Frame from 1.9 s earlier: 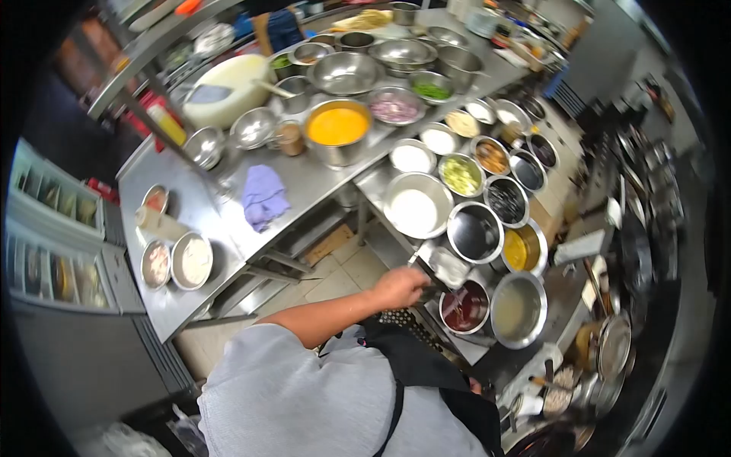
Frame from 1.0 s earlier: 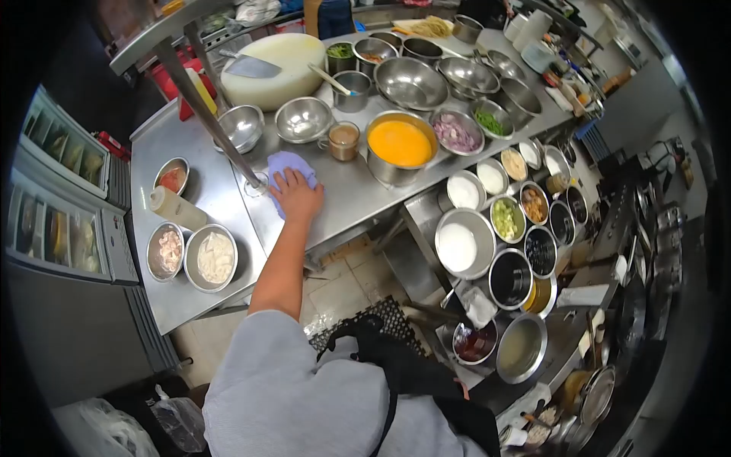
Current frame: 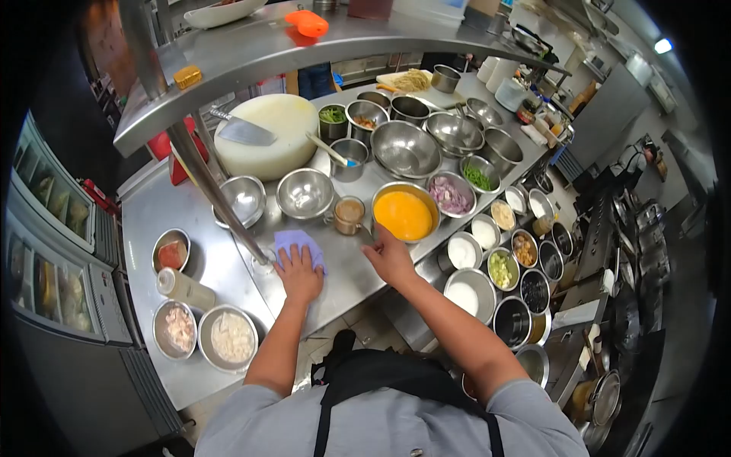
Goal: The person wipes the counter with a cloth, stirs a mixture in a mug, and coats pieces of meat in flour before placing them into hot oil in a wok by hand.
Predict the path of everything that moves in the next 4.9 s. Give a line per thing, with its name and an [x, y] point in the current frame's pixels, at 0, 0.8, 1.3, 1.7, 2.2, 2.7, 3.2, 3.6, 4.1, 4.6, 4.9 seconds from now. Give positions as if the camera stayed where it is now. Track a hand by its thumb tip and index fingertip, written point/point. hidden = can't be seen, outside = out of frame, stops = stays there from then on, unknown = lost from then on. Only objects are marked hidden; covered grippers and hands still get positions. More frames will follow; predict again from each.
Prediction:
glass mug of brown drink: [348, 215] [350, 216] [341, 221] [345, 244] [346, 248] [349, 256] [384, 253] [420, 269] [546, 363] [607, 398] [621, 386]
metal spoon: [363, 226] [353, 207] [344, 208] [355, 233] [360, 244] [367, 250] [415, 250] [491, 297] [569, 389] [565, 414] [564, 407]
left hand: [319, 268]/[304, 247] [327, 220]/[325, 218] [330, 231]/[329, 241] [333, 254]/[332, 264] [334, 259]/[333, 270] [336, 261]/[333, 274] [361, 259]/[355, 274] [397, 273]/[387, 289] [542, 346]/[523, 350] [611, 402]/[574, 397] [625, 407]/[595, 393]
right hand: [368, 249]/[376, 231] [360, 210]/[361, 212] [351, 212]/[352, 212] [359, 233]/[359, 236] [368, 242]/[367, 244] [376, 241]/[375, 246] [446, 276]/[440, 269] [531, 312]/[521, 310] [585, 405]/[582, 401] [575, 433]/[573, 429] [574, 426]/[573, 422]

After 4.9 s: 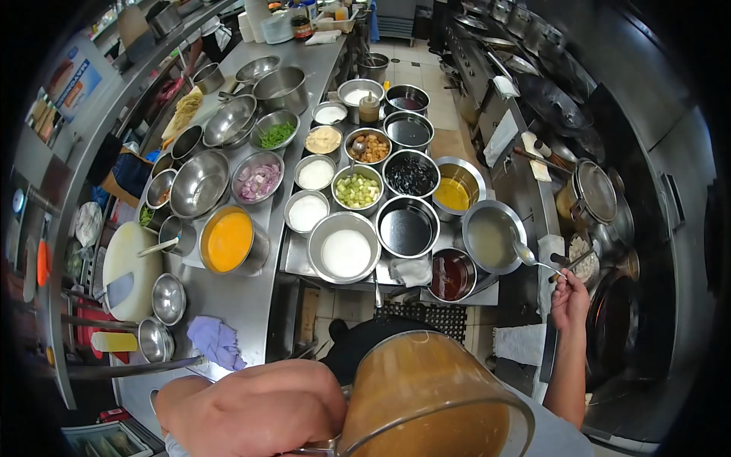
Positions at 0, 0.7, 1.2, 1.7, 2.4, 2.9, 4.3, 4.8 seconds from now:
glass mug of brown drink: [434, 406] [307, 413] [201, 392] [204, 314] [192, 284] [189, 253] hidden hidden
metal spoon: [540, 263] [495, 256] [449, 238] [282, 235] [189, 280] hidden hidden hidden
left hand: outside/[322, 449] outside/[221, 445] [130, 431]/[164, 418] [189, 339]/[196, 351] [193, 301]/[202, 306] [187, 267]/[195, 271] [376, 323]/[339, 326] [501, 289]/[501, 274]
right hand: [571, 272]/[566, 270] [532, 258]/[524, 256] [493, 235]/[483, 235] [324, 203]/[310, 209] [193, 284]/[194, 277] [254, 301]/[252, 285] [520, 363]/[517, 356] [530, 301]/[528, 297]

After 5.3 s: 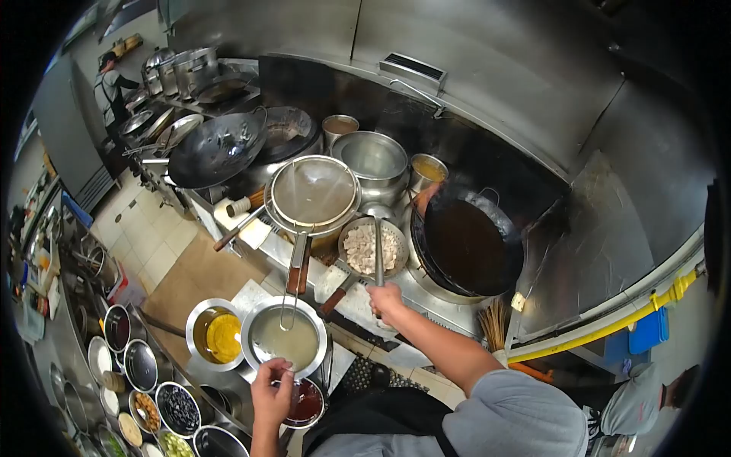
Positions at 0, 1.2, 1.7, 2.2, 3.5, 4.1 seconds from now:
steel ladle with wooden handle: [379, 249] [419, 202] [430, 221] [394, 178] [415, 171] [407, 184]
left hand: [288, 375]/[282, 365] [341, 352]/[336, 344] [331, 352]/[325, 345] [333, 373]/[324, 367] [328, 361]/[316, 346] [326, 374]/[317, 363]
right hand: [367, 289]/[372, 292] [452, 219]/[444, 222] [461, 270]/[461, 267] [404, 188]/[406, 191] [433, 213]/[435, 211] [428, 190]/[418, 194]

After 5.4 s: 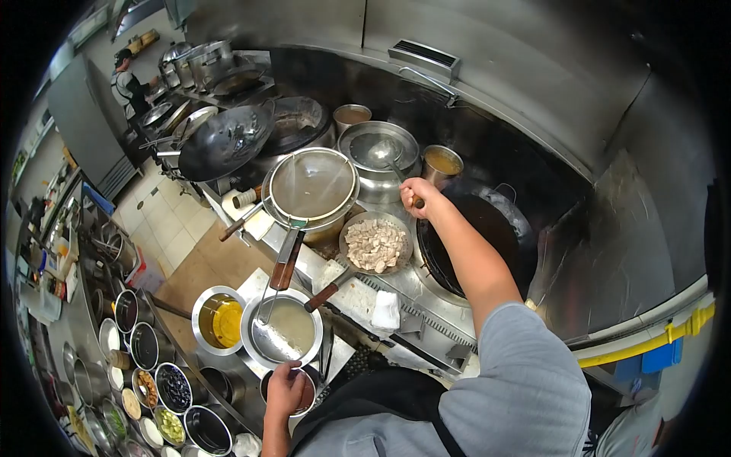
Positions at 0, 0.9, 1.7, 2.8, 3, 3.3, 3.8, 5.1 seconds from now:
steel ladle with wooden handle: [400, 175] [425, 266] [387, 244] [364, 263] stops
left hand: [303, 375]/[298, 365] [309, 366]/[306, 352] [276, 394]/[269, 381] outside unknown
right hand: [402, 188]/[403, 190] [445, 313]/[450, 313] [378, 295]/[390, 276] [383, 403]/[379, 399] [368, 419]/[366, 412] [349, 438]/[342, 429] [347, 443]/[340, 433] [435, 343]/[438, 328]

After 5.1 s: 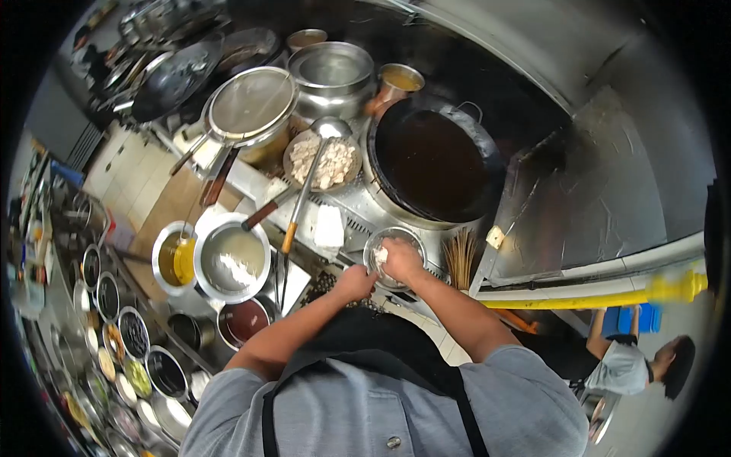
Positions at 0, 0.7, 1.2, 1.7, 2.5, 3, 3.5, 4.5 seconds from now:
floured meat piece: hidden [417, 248] [401, 243] [395, 244] [440, 235] [411, 237] [415, 234] [444, 212]
left hand: [377, 273]/[367, 285] [390, 259]/[393, 250] [402, 250]/[406, 248] [398, 247]/[407, 239] [400, 240]/[405, 239] [406, 228]/[415, 229] [409, 237]/[414, 235] [394, 245]/[388, 248]
right hand: [384, 264]/[387, 247] [417, 255]/[420, 250] [407, 253]/[404, 242] [400, 258]/[408, 240] [439, 236]/[435, 230] [409, 247]/[412, 229] [421, 234]/[417, 228] [444, 210]/[442, 205]

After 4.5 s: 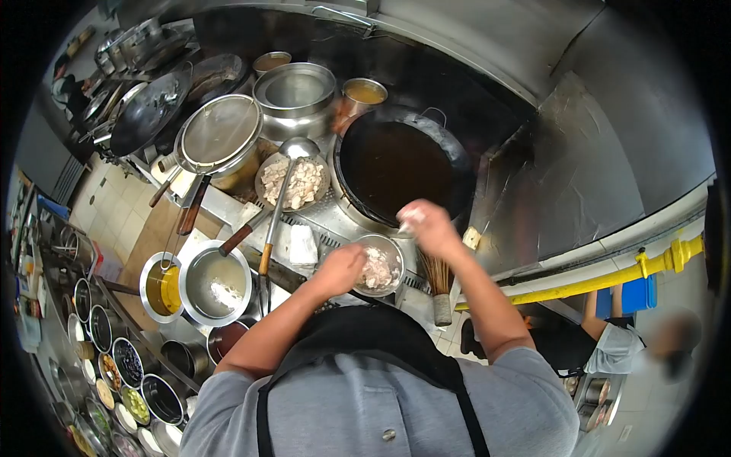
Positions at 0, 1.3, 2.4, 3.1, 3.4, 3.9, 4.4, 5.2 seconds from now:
floured meat piece: [409, 219] [400, 179] stops
floured meat piece: hidden hidden hidden [389, 261] [384, 261] [383, 247] [388, 246] [416, 238]
left hand: [361, 257]/[356, 260] [318, 253]/[317, 269] [361, 324]/[358, 327] [341, 322]/[342, 327] [379, 276]/[377, 258] [382, 249]/[385, 243] [374, 254]/[378, 250] [371, 254]/[372, 246]
right hand: [407, 217]/[405, 212] [428, 246]/[430, 240] [378, 272]/[378, 261] [386, 266]/[385, 263] [386, 264]/[384, 262] [387, 259]/[388, 248] [396, 248]/[396, 243] [418, 232]/[414, 227]

